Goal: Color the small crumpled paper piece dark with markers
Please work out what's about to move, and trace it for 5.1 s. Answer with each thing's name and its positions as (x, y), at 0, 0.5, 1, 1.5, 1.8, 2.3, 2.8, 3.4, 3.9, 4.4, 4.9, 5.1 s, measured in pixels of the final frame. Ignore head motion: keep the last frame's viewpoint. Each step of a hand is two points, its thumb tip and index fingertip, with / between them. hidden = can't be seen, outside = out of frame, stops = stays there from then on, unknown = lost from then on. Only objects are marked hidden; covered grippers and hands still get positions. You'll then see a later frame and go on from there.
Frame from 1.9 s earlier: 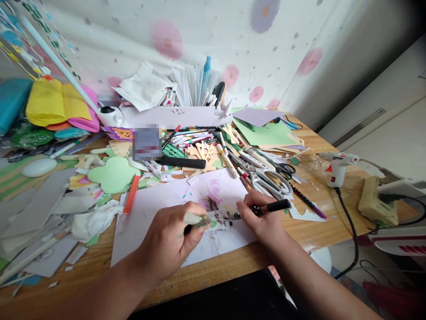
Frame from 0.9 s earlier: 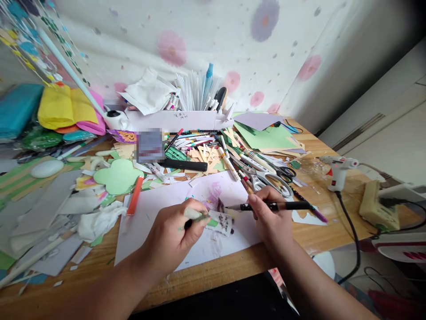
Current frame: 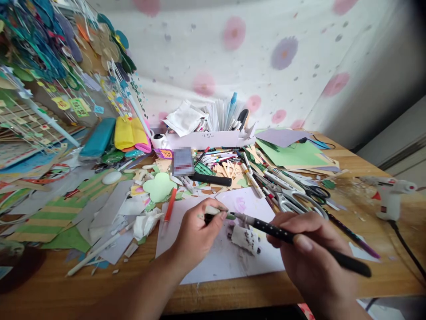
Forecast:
black dotted marker: (293, 239) (292, 270) (265, 258) (289, 248) (272, 212) (276, 215) (279, 233) (280, 243) (294, 209) (289, 212) stops
green and white pen: (217, 212) (223, 229) (220, 230) (201, 204) (235, 228) (233, 232) (229, 237) (225, 250) (200, 210) (208, 203) (204, 201) (204, 206)
black marker cap: (209, 219) (215, 235) (215, 239) (270, 207) (282, 175) (308, 193) (323, 221) (330, 230) (334, 209) (326, 211) stops
black marker cap: (351, 264) (362, 297) (302, 275) (312, 291) (262, 248) (241, 236) (234, 246) (236, 253) (258, 211) stops
left hand: (226, 213)/(225, 211) (221, 230)/(229, 229) (213, 226)/(223, 225) (204, 203)/(207, 207) (254, 249)/(242, 236) (252, 248)/(245, 239) (251, 255)/(244, 246) (252, 263)/(242, 261) (214, 208)/(212, 219) (219, 203)/(222, 204) (197, 182)/(211, 219) (207, 184)/(209, 216)
right hand: (297, 239)/(292, 235) (275, 257)/(273, 264) (242, 250)/(245, 260) (307, 267)/(295, 257) (269, 229)/(284, 190) (261, 222)/(259, 215) (262, 224)/(263, 233) (268, 234)/(269, 243) (288, 198)/(290, 210) (282, 199)/(285, 211) stops

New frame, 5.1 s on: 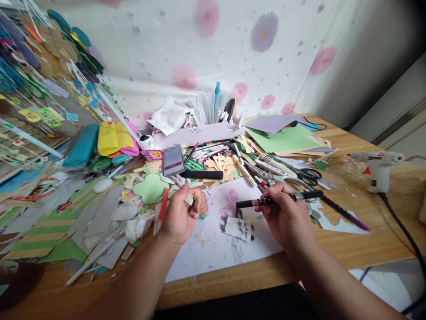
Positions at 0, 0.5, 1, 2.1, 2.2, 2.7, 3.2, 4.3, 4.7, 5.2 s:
black dotted marker: (278, 199) (274, 205) (265, 219) (290, 228) (289, 229) (287, 232) (286, 230) (288, 225) (287, 224) (281, 225)
green and white pen: (189, 204) (207, 211) (224, 243) (215, 222) (215, 221) stops
black marker cap: (313, 195) (310, 197) (303, 215) (317, 229) (315, 232) (310, 235) (310, 231) (312, 226) (309, 226) (303, 229)
black marker cap: (244, 204) (240, 213) (227, 225) (227, 217) stops
left hand: (189, 182)/(196, 213) (229, 225)/(221, 212) (233, 224)/(228, 228) (240, 215)/(230, 225) (239, 215)/(229, 225) (238, 214)/(227, 223) stops
right hand: (268, 189)/(273, 198) (264, 195)/(269, 205) (254, 214)/(259, 220) (262, 220)/(272, 227) (260, 221)/(270, 228) (260, 224)/(272, 235) (258, 222)/(271, 232) (262, 217)/(272, 227) (260, 214)/(269, 225) (258, 216)/(266, 225)

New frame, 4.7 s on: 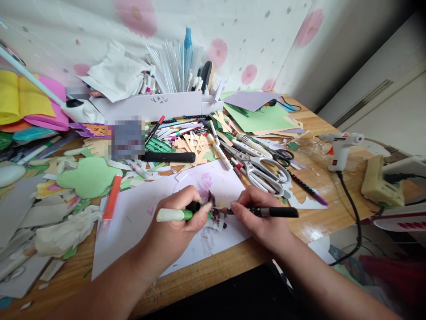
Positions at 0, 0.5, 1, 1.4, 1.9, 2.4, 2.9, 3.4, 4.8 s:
right hand: (233, 203)/(243, 214) (231, 205)/(240, 215) (234, 203)/(243, 214) (238, 202)/(247, 214) (239, 205)/(249, 216) (238, 205)/(247, 216) (237, 205)/(246, 216) (234, 206)/(243, 218) (232, 213)/(241, 227)

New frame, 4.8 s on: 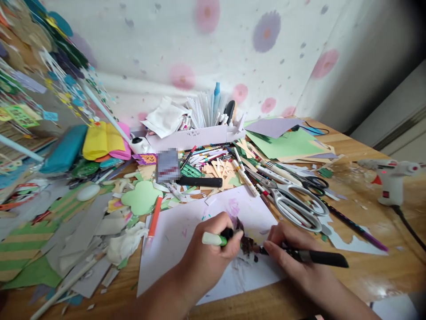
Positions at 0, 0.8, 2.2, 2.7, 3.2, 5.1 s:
black dotted marker: (296, 255) (297, 263) (308, 260) (306, 251) (305, 248) hidden
black marker cap: (328, 259) (332, 265) (339, 265) (336, 256) (335, 255) hidden
left hand: (238, 233)/(226, 243) (237, 236)/(227, 243) (238, 229)/(227, 242) (236, 229)/(227, 241) (237, 229)/(228, 243) (246, 240)/(239, 250)
right hand: (265, 244)/(276, 261) (267, 246)/(280, 264) (274, 249)/(290, 266) (274, 236)/(287, 252) (273, 233)/(284, 248) unknown

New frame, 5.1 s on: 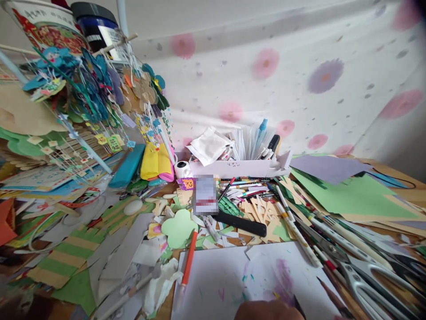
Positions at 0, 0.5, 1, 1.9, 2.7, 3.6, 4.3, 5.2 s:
black dotted marker: hidden hidden hidden (341, 293) (339, 296) (331, 292) (327, 302) (337, 290)
green and white pen: hidden hidden hidden (245, 291) (244, 281) (244, 282) (244, 284) (243, 293)
small crumpled paper piece: hidden hidden hidden (288, 288) (287, 289) (286, 286) (282, 280) (293, 301)
black marker cap: hidden hidden hidden (373, 295) (366, 295) (359, 295) (357, 312) (365, 289)

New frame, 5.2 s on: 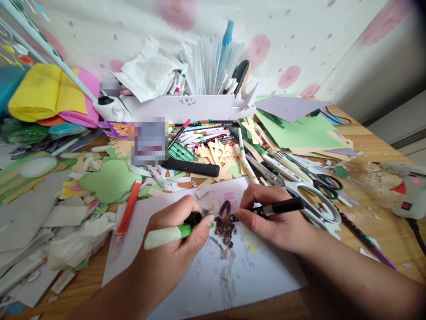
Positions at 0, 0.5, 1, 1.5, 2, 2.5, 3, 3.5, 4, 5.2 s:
green and white pen: (170, 235) (169, 240) (182, 243) (180, 238) stops
small crumpled paper piece: (224, 228) (221, 244) (224, 246) stops
black marker cap: (288, 205) (288, 205) (285, 204) (284, 200) (284, 203) (284, 201) (284, 205) (283, 208) (284, 205) (281, 213)
black marker cap: (193, 219) (195, 224) (204, 232) (203, 229) stops
left hand: (207, 214)/(195, 232) (209, 221)/(196, 238) (216, 228)/(201, 245) (215, 225)/(202, 241) stops
right hand: (238, 213)/(247, 221) (238, 214)/(247, 222) (237, 216)/(247, 223) (238, 214)/(249, 222) (238, 212)/(246, 220) (239, 210)/(248, 218) (237, 214)/(247, 222) (235, 217)/(247, 224) (237, 212)/(247, 220) (233, 222)/(244, 228)

